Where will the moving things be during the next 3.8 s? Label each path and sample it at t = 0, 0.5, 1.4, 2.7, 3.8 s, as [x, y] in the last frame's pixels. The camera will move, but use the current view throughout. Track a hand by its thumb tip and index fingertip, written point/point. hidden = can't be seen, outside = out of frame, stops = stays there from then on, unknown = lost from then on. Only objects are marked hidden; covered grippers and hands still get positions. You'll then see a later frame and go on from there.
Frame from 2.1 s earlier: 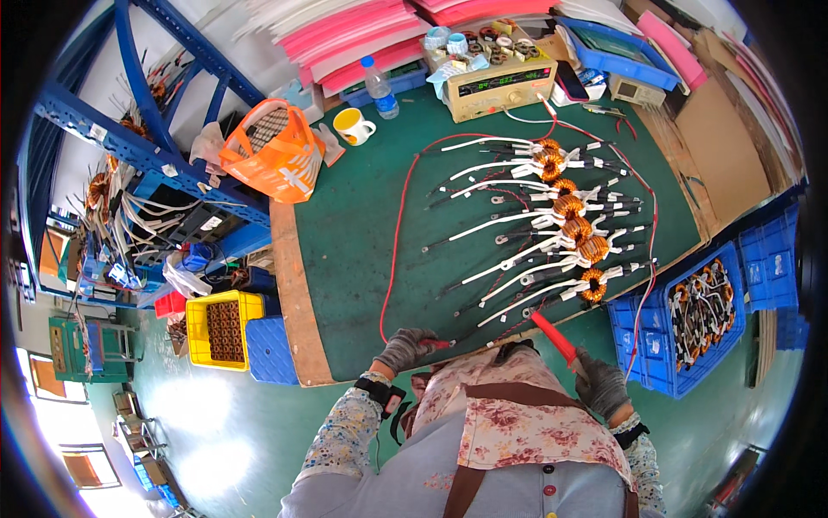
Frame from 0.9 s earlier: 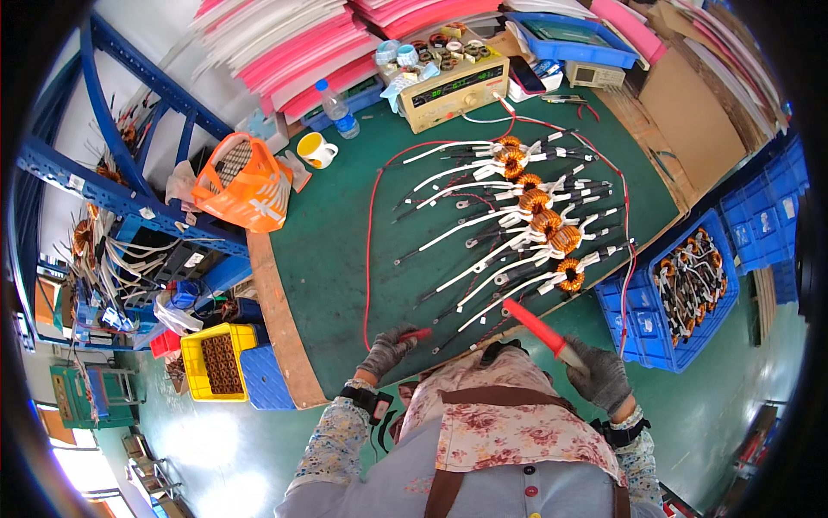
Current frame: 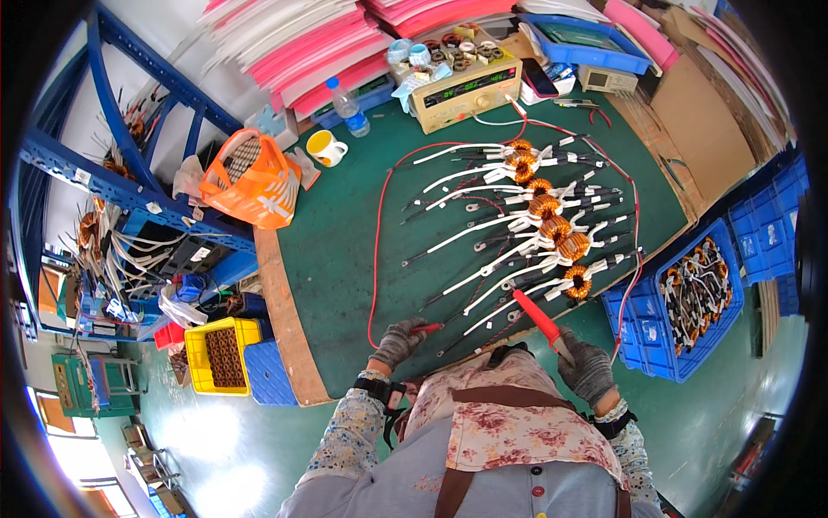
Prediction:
red and white test probe: [541, 321] [541, 320] [530, 315] [526, 308] [508, 289]
red alligator clip with lead: [430, 328] [429, 328] [405, 321] [411, 321] [396, 293]
left hand: [424, 334]/[424, 322] [425, 334]/[424, 323] [402, 326]/[400, 316] [408, 329]/[406, 318] [396, 299]/[395, 289]
right hand: [563, 362]/[568, 327] [562, 359]/[566, 326] [555, 348]/[554, 318] [547, 340]/[548, 310] [529, 329]/[532, 298]

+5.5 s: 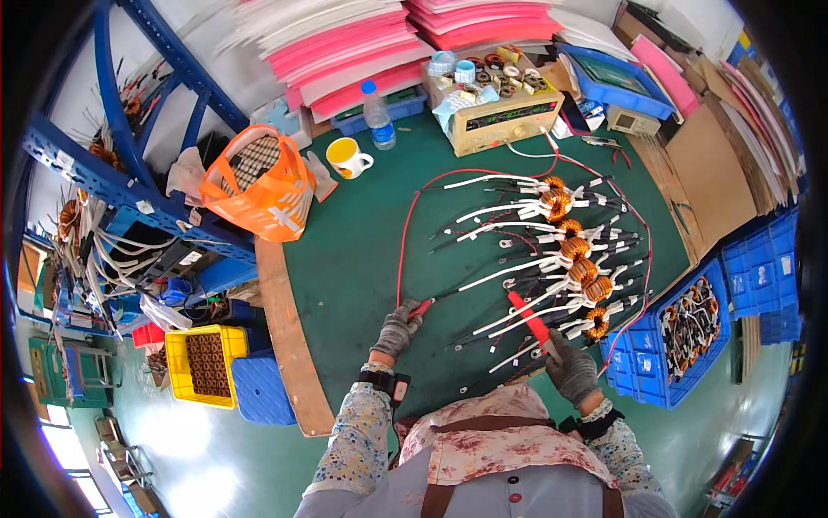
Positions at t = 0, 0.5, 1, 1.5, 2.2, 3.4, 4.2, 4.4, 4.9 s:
red and white test probe: [532, 321] [529, 320] [525, 315] [604, 339] [545, 266] [544, 269] [544, 270] [543, 268] [524, 251]
red alligator clip with lead: [423, 307] [420, 308] [415, 304] [404, 308] [413, 269] [421, 273] [421, 274] [420, 274] [417, 258]
left hand: [419, 316]/[416, 304] [418, 317]/[415, 303] [412, 312]/[410, 301] [403, 316]/[400, 302] [413, 275]/[408, 265] [420, 280]/[412, 270] [420, 283]/[412, 270] [420, 283]/[412, 270] [420, 264]/[414, 251]
right hand: [551, 359]/[554, 330] [542, 358]/[552, 328] [539, 355]/[546, 325] [634, 366]/[624, 348] [576, 300]/[568, 274] [574, 303]/[566, 278] [574, 303]/[567, 280] [575, 300]/[567, 276] [552, 286]/[546, 259]

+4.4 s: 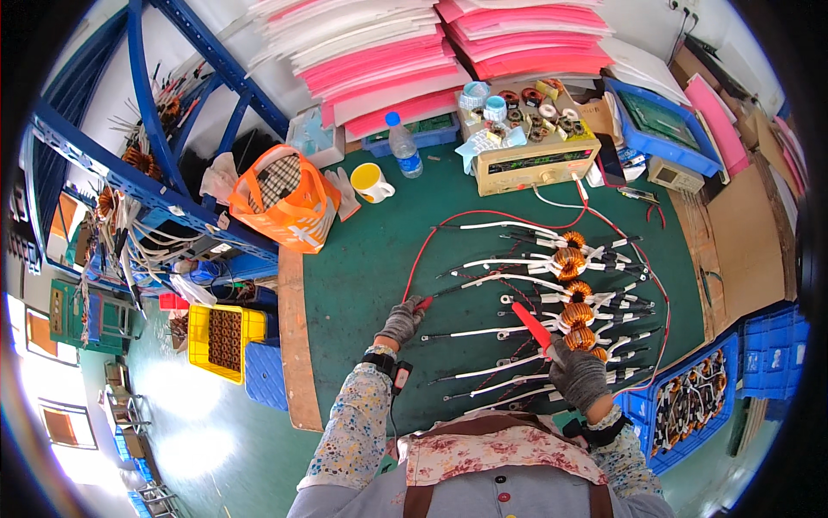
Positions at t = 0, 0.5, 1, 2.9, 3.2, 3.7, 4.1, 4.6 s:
red and white test probe: [533, 326] [519, 303] [516, 302] [530, 249] stops
red alligator clip with lead: [424, 303] [424, 286] [429, 287] [425, 244] [427, 232] stops
left hand: [422, 312]/[419, 298] [425, 294]/[423, 280] [427, 295]/[426, 282] [421, 259]/[421, 246] [424, 249]/[422, 237] stops
right hand: [555, 364]/[555, 339] [539, 345]/[540, 317] [539, 344]/[539, 315] [554, 292]/[555, 266] [552, 292]/[552, 270] stops

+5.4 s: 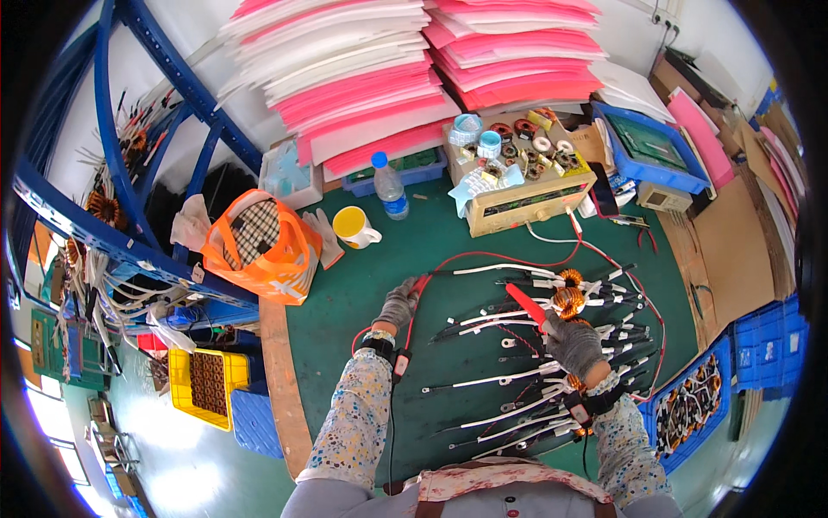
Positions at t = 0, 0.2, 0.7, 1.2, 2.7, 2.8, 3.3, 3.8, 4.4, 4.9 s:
red and white test probe: [528, 306] [529, 304] [525, 302] [525, 301] [663, 315] stops
red alligator clip with lead: [422, 282] [422, 279] [414, 276] [414, 274] [367, 324] stops
copper toroidal coil with leads: hidden hidden hidden hidden [542, 414] [544, 410] [572, 448] [661, 400] [671, 391] [673, 379]
left hand: [415, 292]/[415, 276] [415, 290]/[416, 275] [408, 285]/[409, 272] [407, 282]/[408, 268] [552, 432]/[548, 406] [555, 431]/[552, 403] [578, 459]/[581, 442] [691, 403]/[676, 411] [664, 408]/[658, 396] [652, 419]/[645, 404]
right hand: [551, 339]/[552, 313] [549, 338]/[549, 313] [544, 332]/[544, 309] [537, 330]/[537, 308] [600, 409]/[596, 399] [588, 412]/[584, 401] [602, 467]/[606, 450] [685, 415]/[685, 405] [683, 394]/[685, 394] [671, 411]/[678, 396]

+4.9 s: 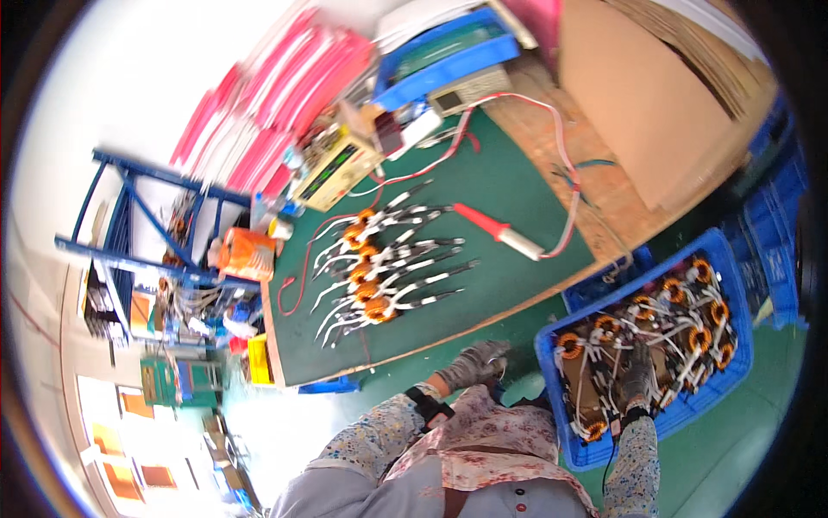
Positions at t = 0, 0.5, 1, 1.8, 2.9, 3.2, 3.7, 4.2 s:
copper toroidal coil with leads: [379, 310] [390, 329] [434, 373] [639, 345] [644, 329] stops
copper toroidal coil with leads: [367, 290] [367, 290] [367, 290] [367, 290] [367, 290] [368, 306] [368, 325] [426, 369]
left hand: [501, 366]/[502, 344] [388, 344]/[383, 322] [404, 387]/[407, 369] [584, 345]/[582, 332] [432, 351]/[440, 340] [379, 334]/[382, 322] [385, 359]/[395, 327] [421, 341]/[436, 330]
right hand: [630, 364]/[642, 341] [446, 342]/[436, 320] [458, 383]/[457, 366] [628, 358]/[634, 354] [414, 309]/[407, 290] [405, 310]/[404, 301] [395, 348]/[400, 328] [429, 389]/[433, 381]

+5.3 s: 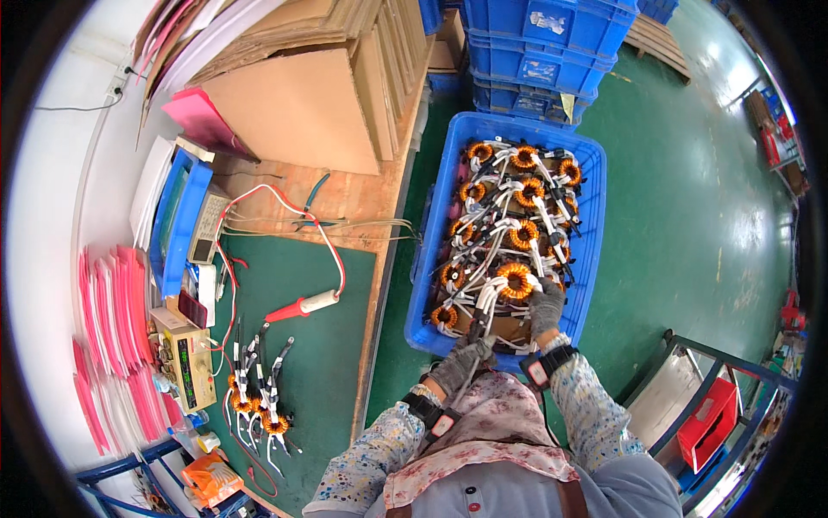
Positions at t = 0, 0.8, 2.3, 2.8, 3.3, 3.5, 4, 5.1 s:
copper toroidal coil with leads: [274, 422] [274, 422] [295, 435] [296, 425] [404, 412] [472, 382] [485, 327] [474, 321]
left hand: [490, 342]/[490, 341] [466, 373]/[449, 347] [303, 450]/[307, 436] [274, 444]/[279, 414] [310, 396]/[316, 351] [431, 342]/[437, 328] [449, 241]/[451, 241] [471, 258]/[462, 224]
right hand: [534, 290]/[533, 281] [462, 354]/[462, 359] [295, 399]/[295, 399] [351, 404]/[335, 395] [476, 383]/[468, 382] [498, 364]/[499, 364] [511, 320]/[514, 321] [533, 324]/[543, 318]

